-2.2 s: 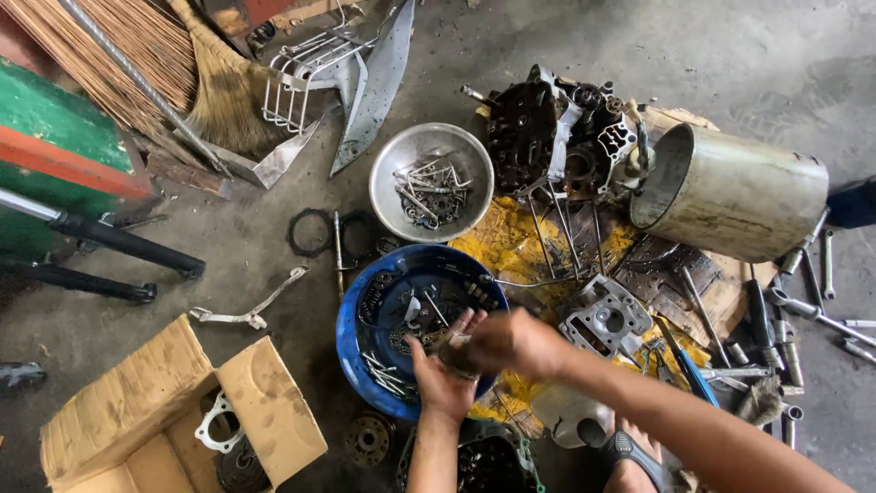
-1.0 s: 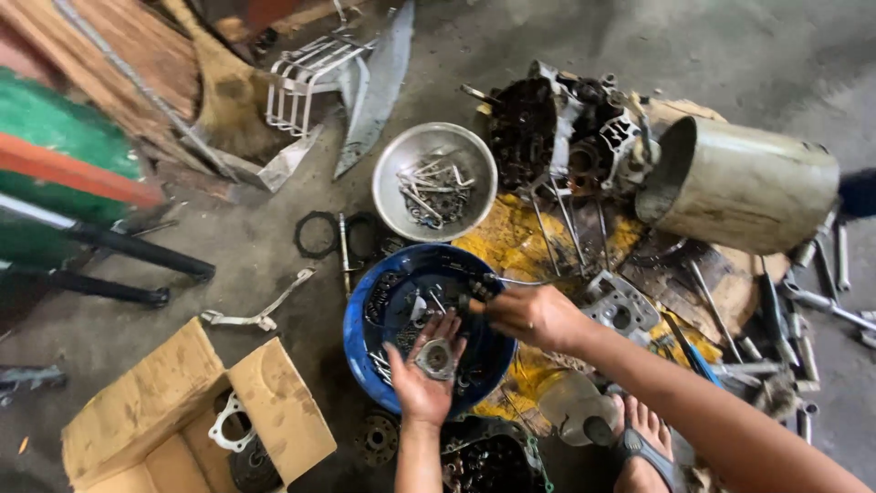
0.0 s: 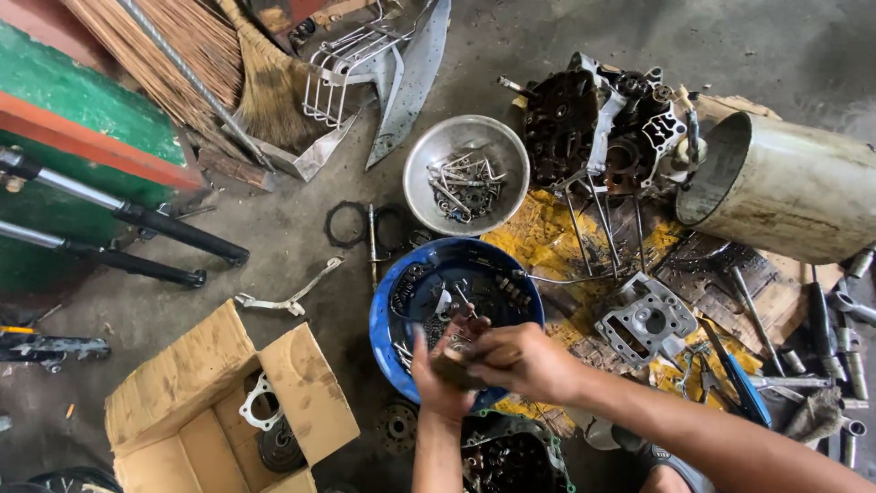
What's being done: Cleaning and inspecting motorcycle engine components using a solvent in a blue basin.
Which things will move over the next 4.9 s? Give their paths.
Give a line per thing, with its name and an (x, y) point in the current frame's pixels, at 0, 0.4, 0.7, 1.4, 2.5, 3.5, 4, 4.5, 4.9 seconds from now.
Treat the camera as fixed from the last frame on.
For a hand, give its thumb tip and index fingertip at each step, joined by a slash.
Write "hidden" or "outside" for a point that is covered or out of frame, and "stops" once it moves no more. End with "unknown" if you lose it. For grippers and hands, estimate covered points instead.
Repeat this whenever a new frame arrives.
small metal flange with round hole: (454, 355) (472, 365) (468, 365) (474, 370) (451, 322) stops
wooden-handled paintbrush: (463, 370) (474, 338) (477, 353) (481, 348) (516, 338) (526, 341) (526, 335) (523, 337) (524, 330)
bunch of long silver bolts: (404, 359) (404, 359) (404, 359) (404, 359) (404, 359) (442, 382) (434, 371) (439, 371) (432, 324)
left hand: (419, 328)/(463, 312) (410, 335)/(479, 308) (415, 334)/(480, 306) (416, 339)/(481, 310) (403, 358)/(406, 340) (428, 398)/(435, 390) (431, 397)/(423, 385) (430, 394)/(422, 391) (423, 361)/(415, 369)
right hand: (481, 360)/(476, 343) (483, 359)/(475, 344) (488, 357)/(483, 344) (494, 373)/(491, 366) (509, 341)/(521, 337) (514, 345)/(524, 337) (511, 342)/(522, 334) (509, 340)/(522, 332) (510, 334)/(524, 331)

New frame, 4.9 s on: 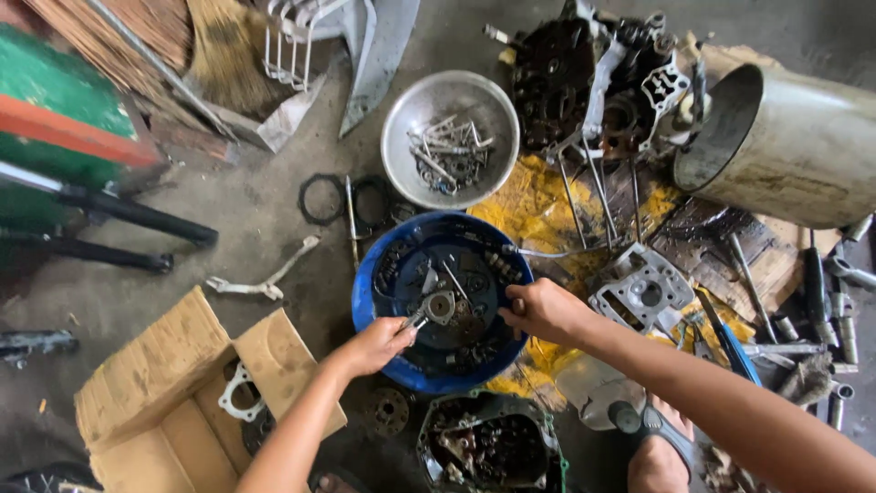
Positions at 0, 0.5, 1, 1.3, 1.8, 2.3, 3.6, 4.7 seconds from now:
wooden-handled paintbrush: (517, 305) (514, 289) (525, 289) (499, 291) (504, 287) (510, 279) (491, 315) (491, 315)
bunch of long silver bolts: (416, 320) (458, 322) (457, 317) (441, 296) (465, 310) (427, 282) (409, 334) (413, 338)
translucent plastic solvent bottle: (601, 396) (601, 396) (601, 396) (601, 396) (601, 396) (601, 396) (601, 396) (629, 327)
left hand: (414, 342)/(406, 350) (458, 328)/(461, 333) (435, 287)/(446, 303) (437, 291)/(447, 283) (455, 296)/(469, 306) (419, 288)/(433, 299) (408, 302)/(429, 316) (415, 302)/(447, 320)
right hand: (502, 312)/(517, 308) (501, 304)/(499, 299) (500, 316)/(498, 302) (497, 320)/(498, 314) (499, 310)/(501, 303) (494, 294)/(501, 288) (621, 315)/(633, 321) (674, 338)/(649, 324)

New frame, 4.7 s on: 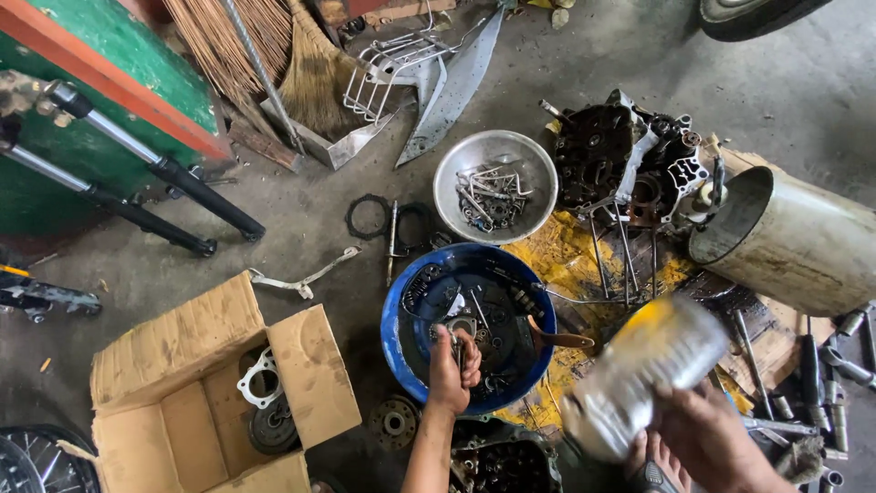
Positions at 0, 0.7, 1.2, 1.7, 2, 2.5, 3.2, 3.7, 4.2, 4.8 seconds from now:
bunch of long silver bolts: (456, 345) (482, 362) (480, 360) (478, 359) (477, 358) (480, 369) (468, 350) (488, 369) (482, 370) hidden
translucent plastic solvent bottle: (643, 377) (597, 368) (585, 378) (591, 370) (588, 374) (589, 372) (592, 371) (590, 364) (601, 388) (597, 379)
left hand: (441, 326)/(468, 349) (505, 354)/(502, 342) (496, 355)/(497, 343) (483, 334)/(493, 351) (458, 323)/(472, 346) (450, 319)/(463, 340) (432, 316)/(467, 338) (464, 333)/(501, 355) (521, 363)/(497, 311) (510, 355)/(507, 365)
right hand: (682, 398)/(659, 382) (586, 405)/(585, 363) (581, 427)/(570, 393) (574, 407)/(578, 368) (574, 415)/(576, 379) (580, 421)/(586, 371) (567, 411)/(585, 365) (574, 410)/(573, 375) (584, 427)/(589, 377) (582, 423)/(577, 381)

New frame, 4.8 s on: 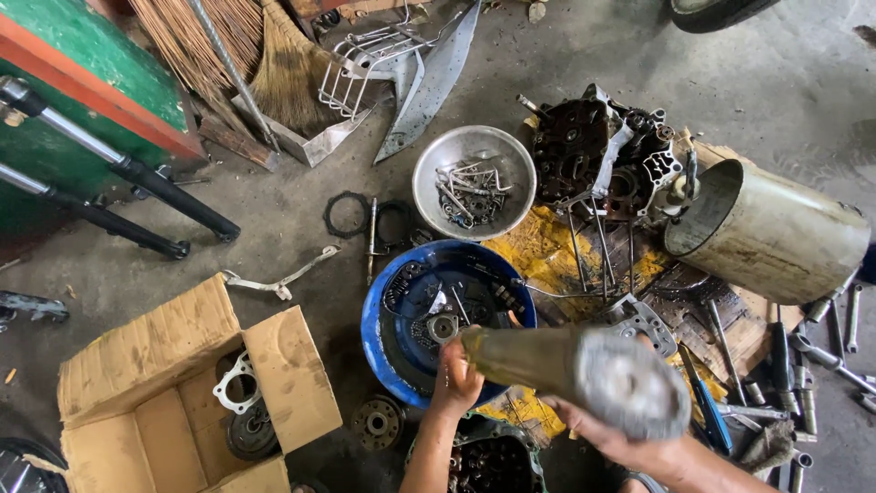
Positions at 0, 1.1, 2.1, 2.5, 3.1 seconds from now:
bunch of long silver bolts: hidden (470, 365) (443, 353) (433, 351) (441, 354)
translucent plastic solvent bottle: (579, 371) (569, 349) (617, 316) (616, 399) (597, 437)
left hand: (494, 350)/(491, 360) (452, 319)/(479, 330) (426, 313)/(444, 330) (406, 318)/(421, 324) (411, 321)/(440, 305)
right hand: (566, 414)/(560, 374) (558, 391)/(559, 348) (642, 319)/(631, 300) (648, 378)/(614, 380) (617, 413)/(588, 423)

